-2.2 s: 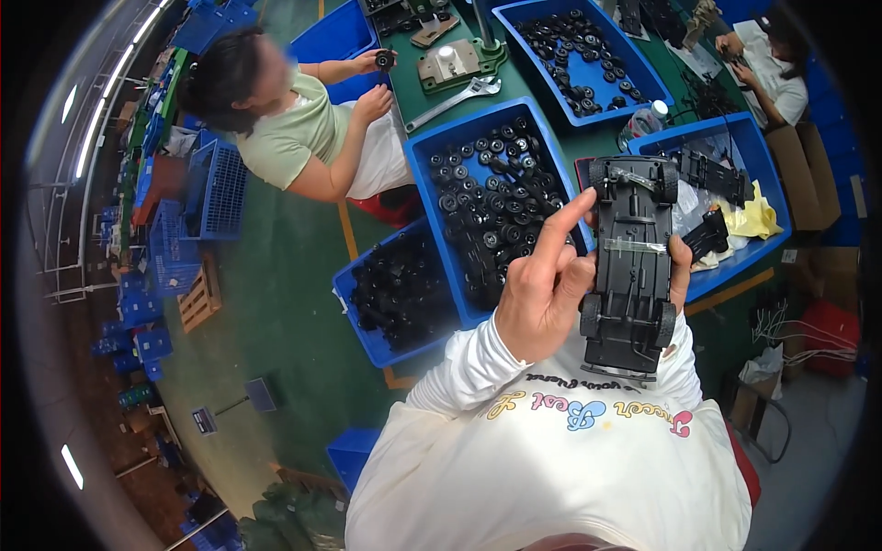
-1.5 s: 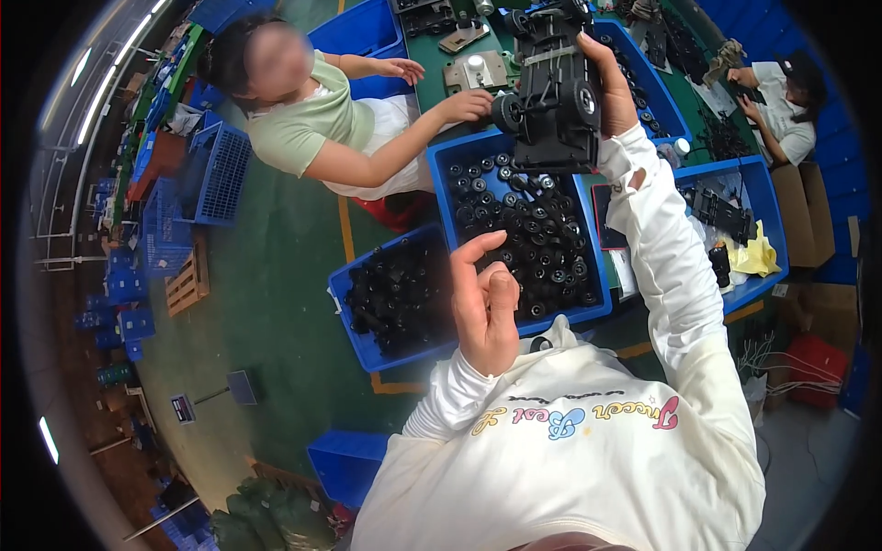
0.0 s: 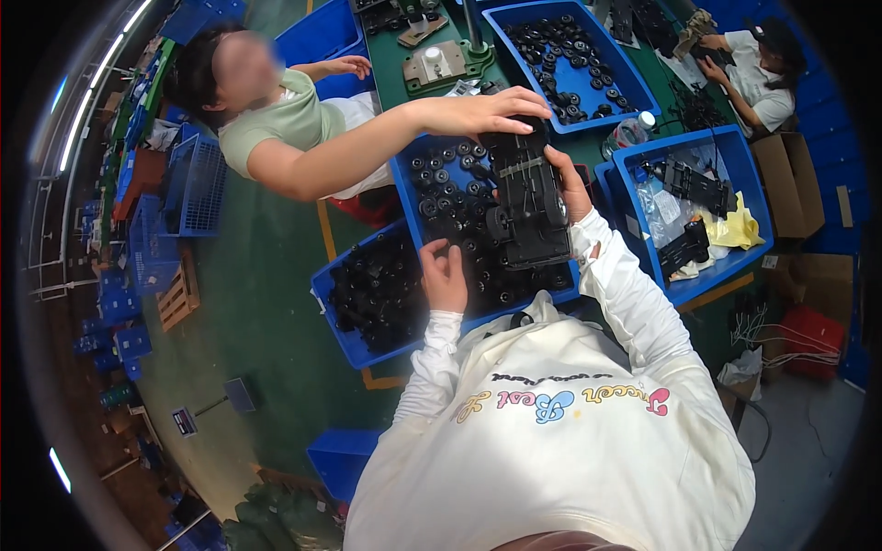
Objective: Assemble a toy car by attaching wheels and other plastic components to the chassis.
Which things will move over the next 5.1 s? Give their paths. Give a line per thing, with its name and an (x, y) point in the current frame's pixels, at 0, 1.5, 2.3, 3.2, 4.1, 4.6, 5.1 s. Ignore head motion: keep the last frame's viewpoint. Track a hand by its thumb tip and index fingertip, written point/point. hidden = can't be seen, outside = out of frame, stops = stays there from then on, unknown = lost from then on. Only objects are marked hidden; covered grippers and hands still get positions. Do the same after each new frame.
black toy car: (525, 193) (317, 51) stops
left hand: (455, 249)/(445, 245) (422, 205)/(409, 208) (420, 191)/(411, 199) (419, 190)/(412, 203) (419, 189)/(417, 206) (421, 192)/(418, 205) (426, 197)/(412, 203)
right hand: (548, 147)/(510, 157) (572, 216)/(573, 216) (584, 219)/(586, 234) stops

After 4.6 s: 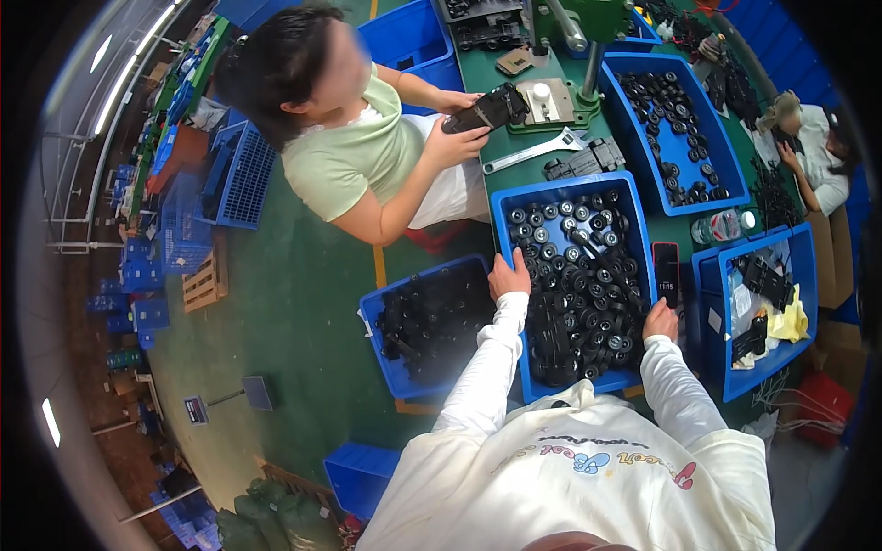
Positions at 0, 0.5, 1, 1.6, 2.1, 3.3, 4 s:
black toy car: (485, 112) (485, 112) (531, 171) (612, 198) (760, 271) (686, 177) (687, 183)
right hand: (661, 296)/(656, 311) (661, 296)/(655, 310) (567, 209)/(583, 156) (629, 235)/(649, 207) (735, 300)/(768, 291) (669, 187)/(707, 186) (650, 175)/(688, 157)

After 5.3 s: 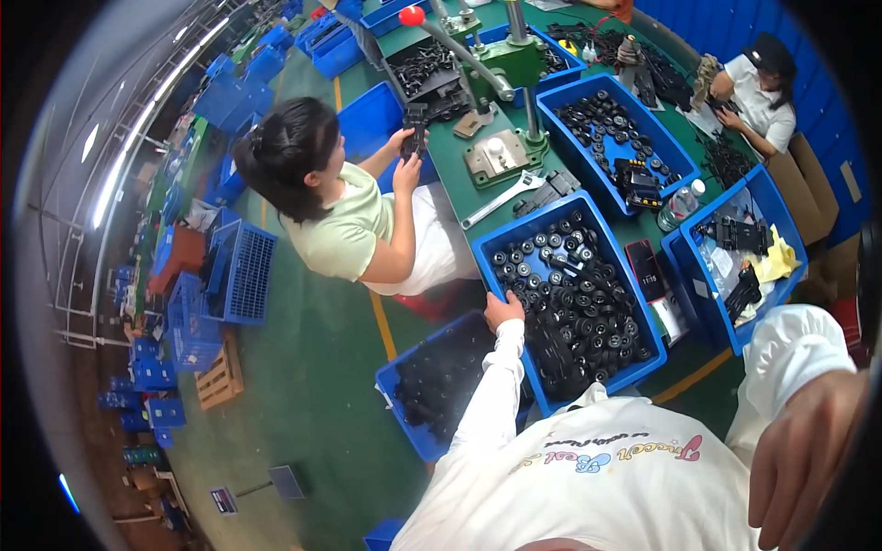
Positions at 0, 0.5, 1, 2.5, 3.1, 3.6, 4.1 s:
left hand: (508, 291)/(496, 295) (507, 292)/(495, 297) (507, 293)/(496, 297) (496, 283)/(496, 297) stops

